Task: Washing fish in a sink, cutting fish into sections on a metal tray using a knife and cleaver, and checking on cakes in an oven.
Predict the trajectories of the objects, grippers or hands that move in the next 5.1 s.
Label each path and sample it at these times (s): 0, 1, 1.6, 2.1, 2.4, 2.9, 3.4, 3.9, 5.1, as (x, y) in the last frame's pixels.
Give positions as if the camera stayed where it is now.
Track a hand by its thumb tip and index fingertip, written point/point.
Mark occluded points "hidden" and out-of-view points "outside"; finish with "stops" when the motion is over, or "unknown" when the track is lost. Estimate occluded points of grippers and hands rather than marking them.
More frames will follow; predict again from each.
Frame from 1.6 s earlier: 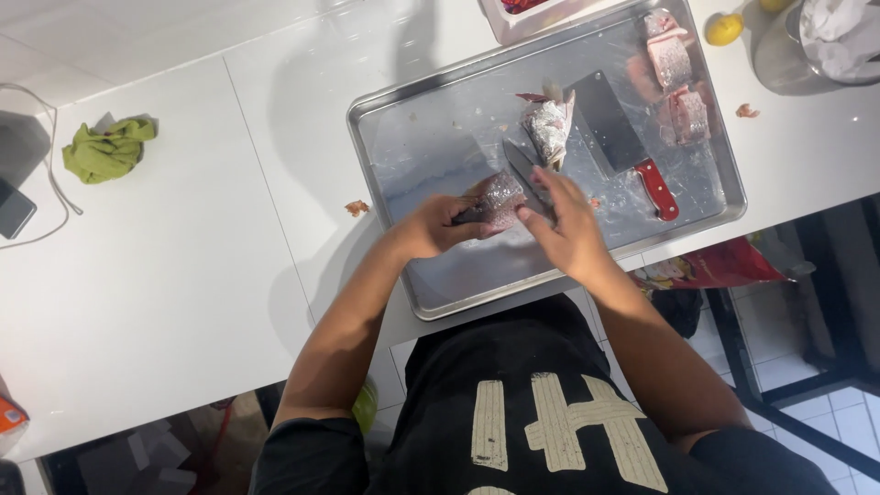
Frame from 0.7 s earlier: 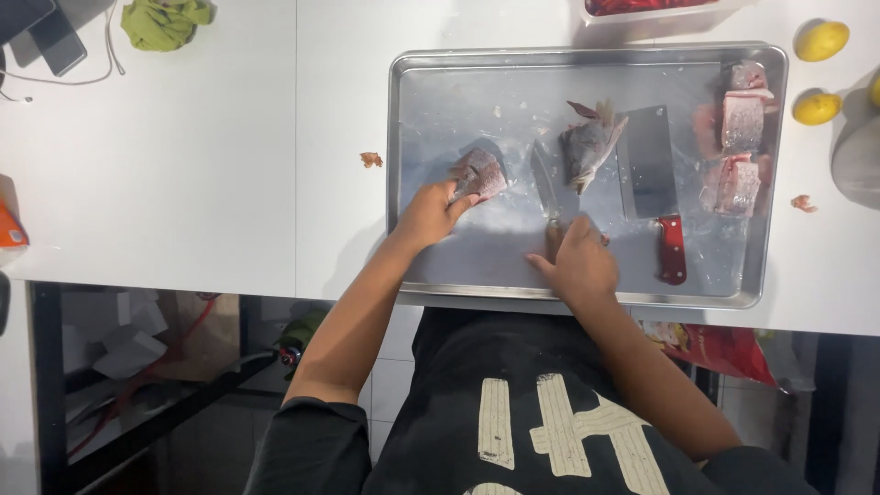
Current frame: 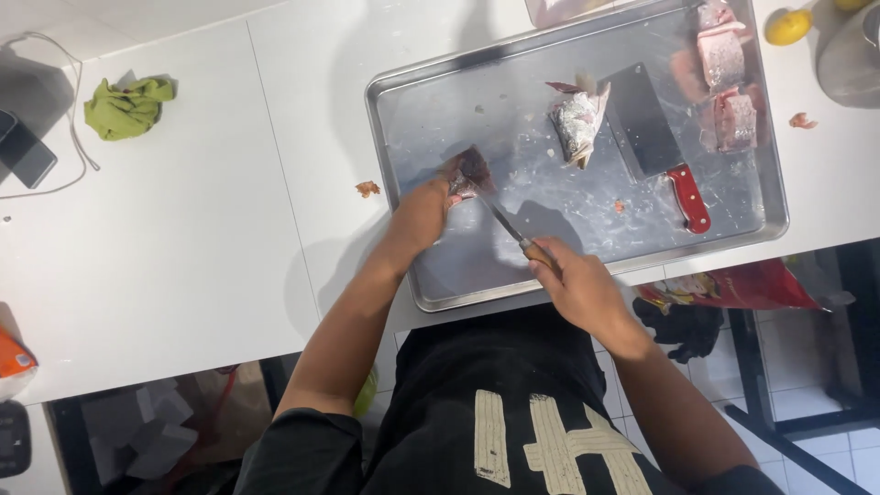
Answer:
wooden-handled knife: (520, 238) (490, 224) (480, 220) (476, 223) (474, 210) (479, 213) (492, 214) (495, 207) (564, 179)
thick fish section: (470, 170) (472, 169) (471, 165) (468, 164) (468, 156) (462, 154) (465, 157) (460, 154) (515, 167)
left hand: (460, 195)/(446, 200) (455, 194)/(447, 200) (454, 194)/(448, 199) (466, 189)/(453, 196) (462, 195)/(457, 196) (453, 182)/(444, 190) (465, 186)/(454, 199) (444, 174)/(432, 185) (466, 207)/(466, 195)
right hand: (535, 265)/(537, 247) (503, 239)/(514, 225) (496, 244)/(506, 230) (495, 238)/(505, 222) (498, 230)/(507, 214) (496, 227)/(502, 205) (500, 228)/(505, 206) (507, 222)/(510, 201) (513, 168)/(512, 143)

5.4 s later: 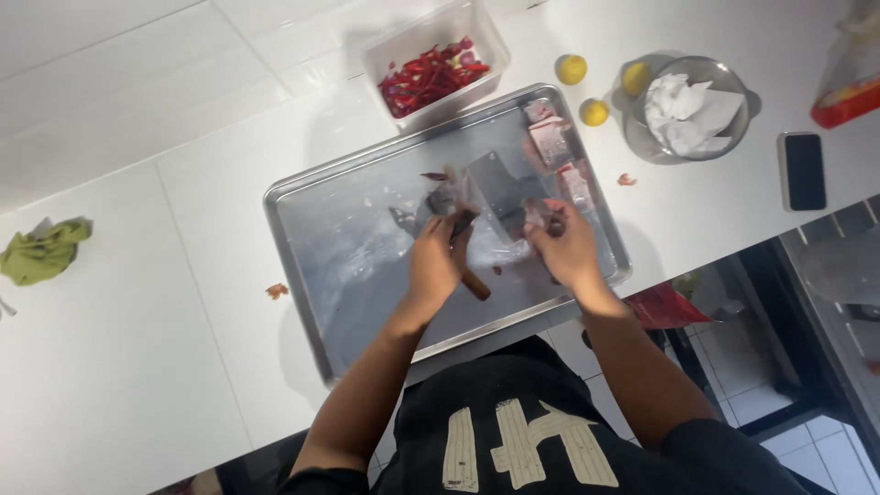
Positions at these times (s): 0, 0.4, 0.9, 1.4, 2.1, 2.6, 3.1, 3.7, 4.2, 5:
thick fish section: (545, 220) (573, 156) (567, 167) stops
tapered fish tail piece: (461, 224) (529, 167) (523, 175) stops
silver fish head: (444, 199) (444, 199) (444, 199) (449, 218) (473, 225) (484, 223) (481, 209) (461, 220) (493, 242) (507, 143)
left hand: (459, 234)/(464, 213) (540, 180)/(531, 180) (407, 261)/(398, 245) (367, 321)/(354, 309) (484, 248)/(462, 235) (490, 233)/(473, 218) (483, 208)/(478, 200) (482, 234)/(469, 212) (524, 264)/(496, 227) (487, 147)/(476, 125)
right hand: (526, 226)/(541, 205) (568, 166)/(577, 144) (456, 216)/(450, 172) (452, 214)/(443, 199) (486, 232)/(493, 227) (559, 220)/(569, 212) (558, 249)/(571, 232) (553, 253)/(565, 234) (549, 255)/(561, 236) (615, 305)/(628, 288)

